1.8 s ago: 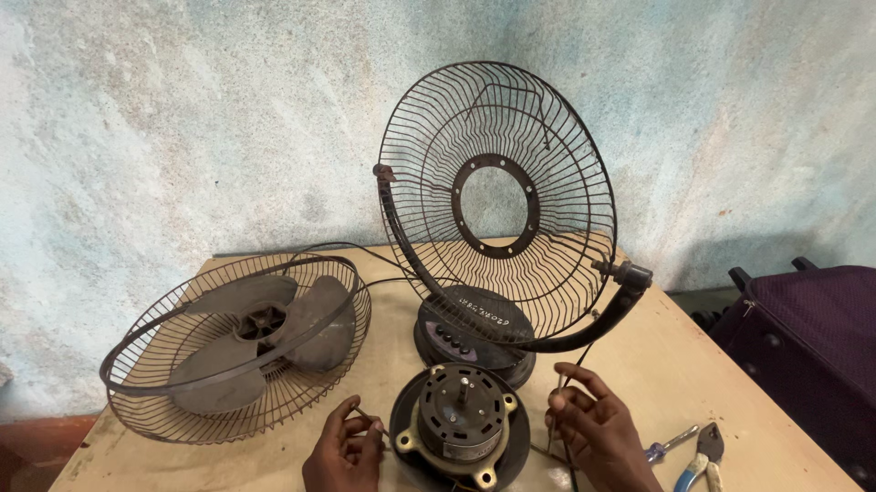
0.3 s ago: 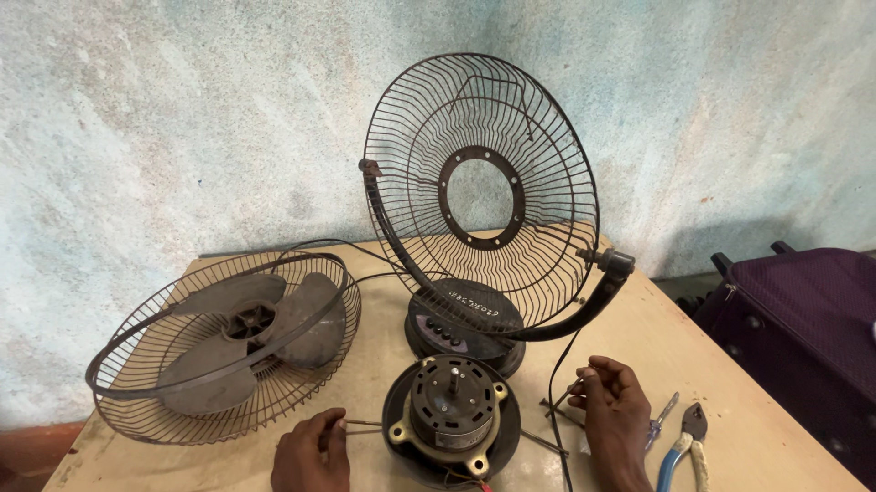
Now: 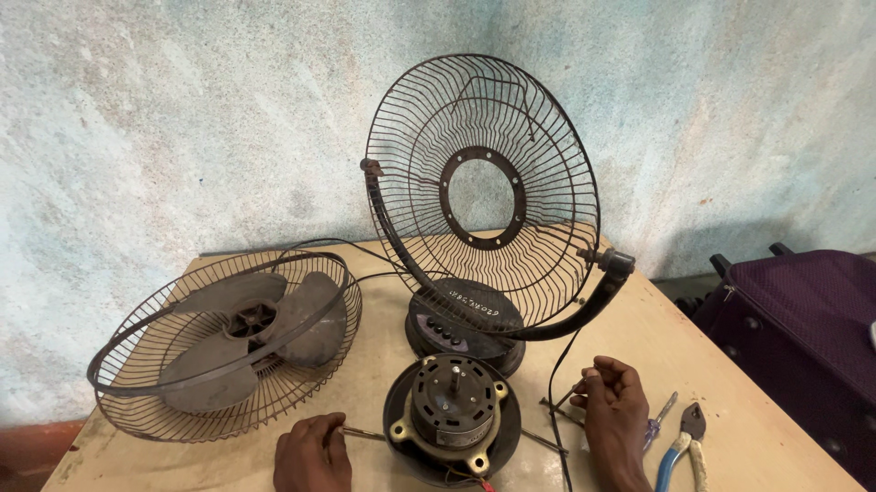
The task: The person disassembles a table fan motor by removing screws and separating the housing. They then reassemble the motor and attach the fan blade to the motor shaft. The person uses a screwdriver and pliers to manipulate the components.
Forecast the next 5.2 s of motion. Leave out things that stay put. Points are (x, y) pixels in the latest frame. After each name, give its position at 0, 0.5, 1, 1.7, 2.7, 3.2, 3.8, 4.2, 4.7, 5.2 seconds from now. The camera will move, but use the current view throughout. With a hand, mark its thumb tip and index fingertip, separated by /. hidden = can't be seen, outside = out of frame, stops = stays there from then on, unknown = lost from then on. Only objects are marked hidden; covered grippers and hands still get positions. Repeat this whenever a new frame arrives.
long metal bolt: (565, 396) (566, 398) (551, 383) (538, 389) (531, 384) (528, 383) (527, 383) (502, 350) hidden hidden
left hand: (334, 434)/(337, 422) (333, 437)/(335, 425) (341, 433)/(335, 418) (344, 430)/(336, 415) (348, 419)/(343, 414) (347, 412)/(349, 451) (329, 417)/(326, 401) (338, 430)/(351, 381) (363, 413)/(367, 404) (393, 409)/(402, 431)
right hand: (590, 372)/(594, 364) (589, 371)/(595, 367) (577, 367)/(587, 358) (570, 372)/(570, 363) (543, 389)/(552, 372) (536, 390)/(544, 374) (549, 377)/(552, 365) (552, 345)/(553, 334) (549, 346)/(544, 346) (540, 383)/(527, 396)

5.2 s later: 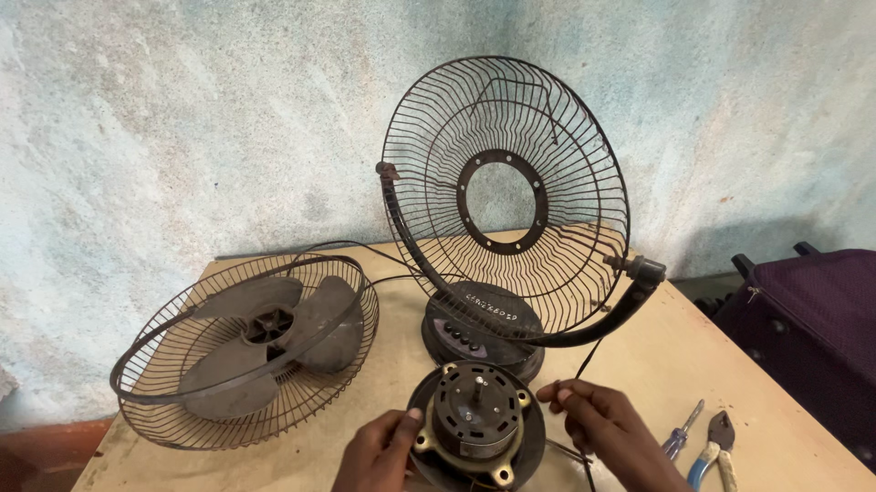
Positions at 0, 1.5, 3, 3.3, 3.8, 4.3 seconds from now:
fan motor with black housing: (475, 424) (394, 411) (381, 415) stops
long metal bolt: hidden hidden (525, 434) (553, 468) (553, 468) (530, 451)
left hand: (412, 414)/(421, 436) (369, 415)/(390, 401) (342, 419)/(390, 391) (346, 419)/(391, 395) (340, 438)/(382, 385) (335, 437)/(386, 381)
right hand: (561, 389)/(548, 402) (483, 404)/(485, 406) (551, 413)/(544, 394) (569, 413)/(569, 411) (651, 444)/(660, 435) (551, 456)/(545, 446)

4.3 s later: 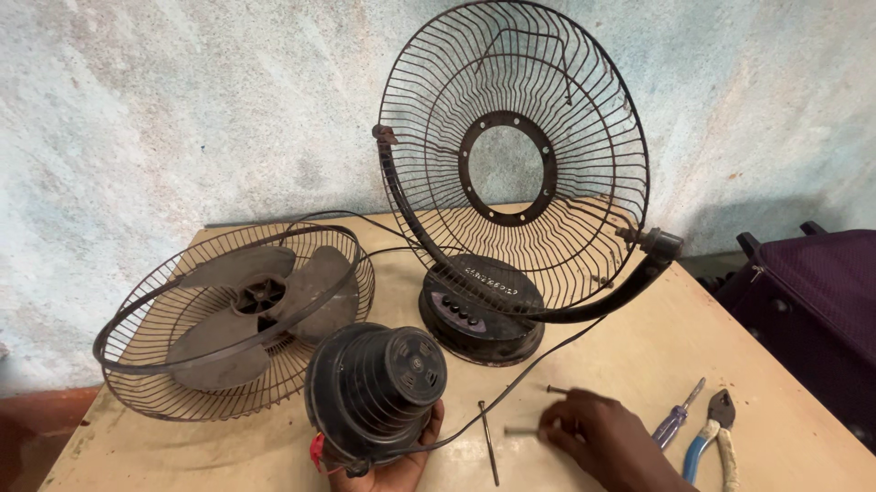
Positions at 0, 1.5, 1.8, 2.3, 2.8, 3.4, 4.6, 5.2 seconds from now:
fan motor with black housing: (375, 392) (373, 383) (374, 382) (374, 382) (378, 384) (373, 383) (406, 376) (443, 380)
purple-handled screwdriver: (677, 415) (621, 422) outside (528, 420) (498, 357) (489, 362) (476, 311) (515, 307)
long metal bolt: (534, 432) (521, 470) stops
left hand: (328, 413)/(381, 357) (343, 385)/(389, 357) (346, 381)/(391, 357) (345, 384)/(390, 355) (343, 387)/(392, 362) (339, 387)/(386, 358) (376, 387)/(395, 369) (401, 385)/(419, 410)
right hand: (548, 433)/(542, 423) (626, 425)/(633, 420) (595, 478)/(582, 455) (553, 425)/(544, 416) (540, 352)/(519, 346) (502, 361)/(495, 353) (413, 407)/(454, 324) (451, 395)/(489, 321)

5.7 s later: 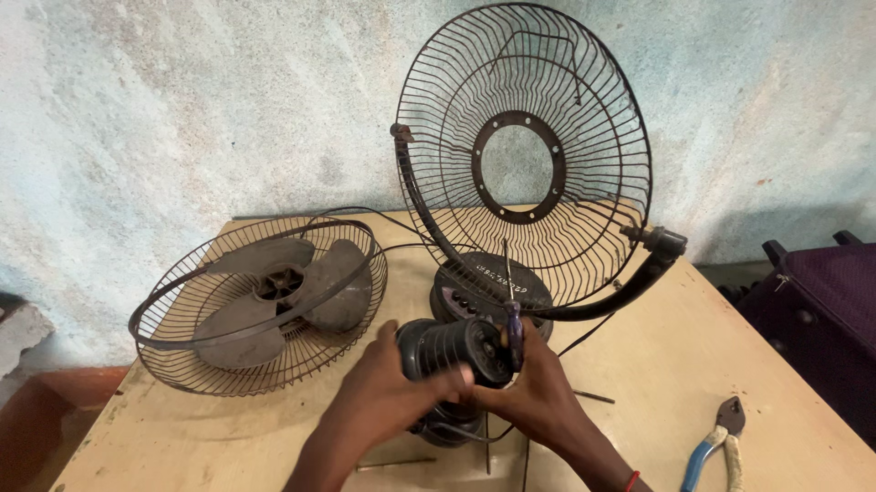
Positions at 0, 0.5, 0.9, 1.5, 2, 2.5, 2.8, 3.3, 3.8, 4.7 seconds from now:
purple-handled screwdriver: (513, 307) (554, 332) (566, 364) (584, 410) (584, 388) (553, 359) (555, 357) (557, 350) (540, 321) (538, 328)
long metal bolt: (397, 463) (455, 449) (498, 438) (556, 424) (554, 408) stops
left hand: (460, 367)/(389, 334) (486, 420)/(437, 327) (484, 417)/(434, 322) (483, 415)/(433, 324) (488, 415)/(436, 324) stops
right hand: (456, 396)/(488, 329) (530, 394)/(554, 369) outside (577, 438)/(577, 424) (583, 402)/(605, 424) (561, 369)/(559, 356) (564, 366)/(564, 353) (557, 359)/(560, 350) (535, 329)/(543, 323) (533, 346)/(516, 329)

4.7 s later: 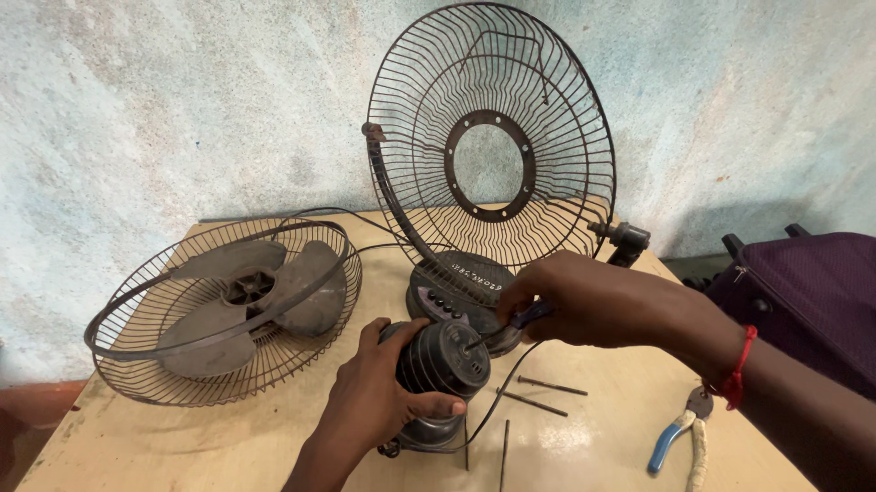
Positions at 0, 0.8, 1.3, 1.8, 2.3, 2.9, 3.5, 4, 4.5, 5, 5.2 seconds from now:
purple-handled screwdriver: (515, 323) (502, 333) (502, 333) (511, 329) (515, 321) (513, 326) (485, 321) (487, 327) (486, 324) (482, 325) (489, 320)
right hand: (510, 341)/(494, 324) (500, 337)/(521, 335) (496, 339)/(512, 334) (511, 359)/(520, 331) (525, 337)/(496, 323) (515, 326)/(502, 319) (469, 347)/(490, 357) (483, 352)/(480, 346) (473, 351)/(475, 349) (474, 350)/(477, 347) (473, 347)/(475, 340)

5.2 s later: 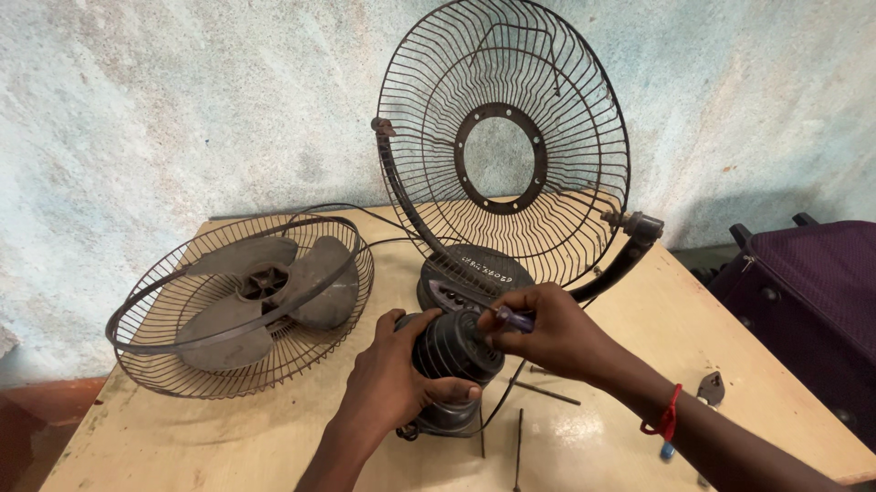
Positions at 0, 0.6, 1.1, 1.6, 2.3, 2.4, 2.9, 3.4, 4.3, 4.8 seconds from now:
right hand: (484, 340)/(486, 333) (487, 340)/(494, 339) (485, 341)/(486, 332) (487, 342)/(494, 343) (485, 341)/(486, 337) (485, 343)/(483, 334) (494, 339)/(487, 325) (479, 332)/(501, 345) (481, 335)/(483, 333) (487, 342)/(493, 334)

